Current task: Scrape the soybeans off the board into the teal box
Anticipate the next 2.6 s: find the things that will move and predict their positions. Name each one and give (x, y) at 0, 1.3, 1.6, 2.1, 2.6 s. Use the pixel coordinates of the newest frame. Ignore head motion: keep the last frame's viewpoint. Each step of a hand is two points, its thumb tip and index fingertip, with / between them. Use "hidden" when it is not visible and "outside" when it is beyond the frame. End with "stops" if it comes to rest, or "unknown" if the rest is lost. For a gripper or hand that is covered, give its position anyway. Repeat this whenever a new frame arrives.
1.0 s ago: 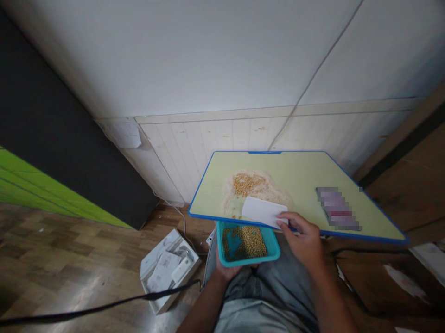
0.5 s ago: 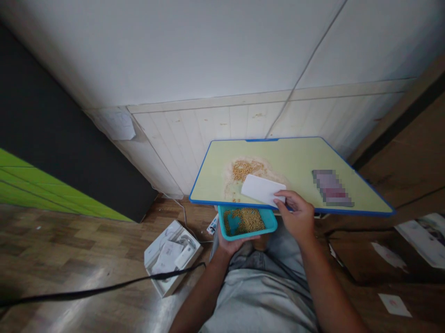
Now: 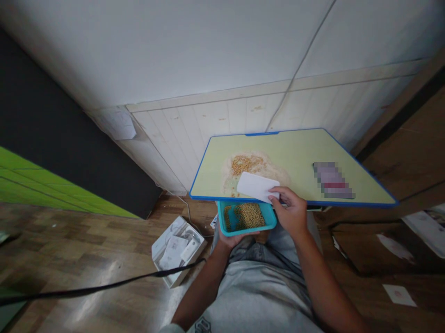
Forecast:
right hand: (269, 195)/(266, 193) (267, 193)/(264, 192) (267, 192)/(264, 192) (262, 191)/(258, 190) (262, 194)/(256, 192)

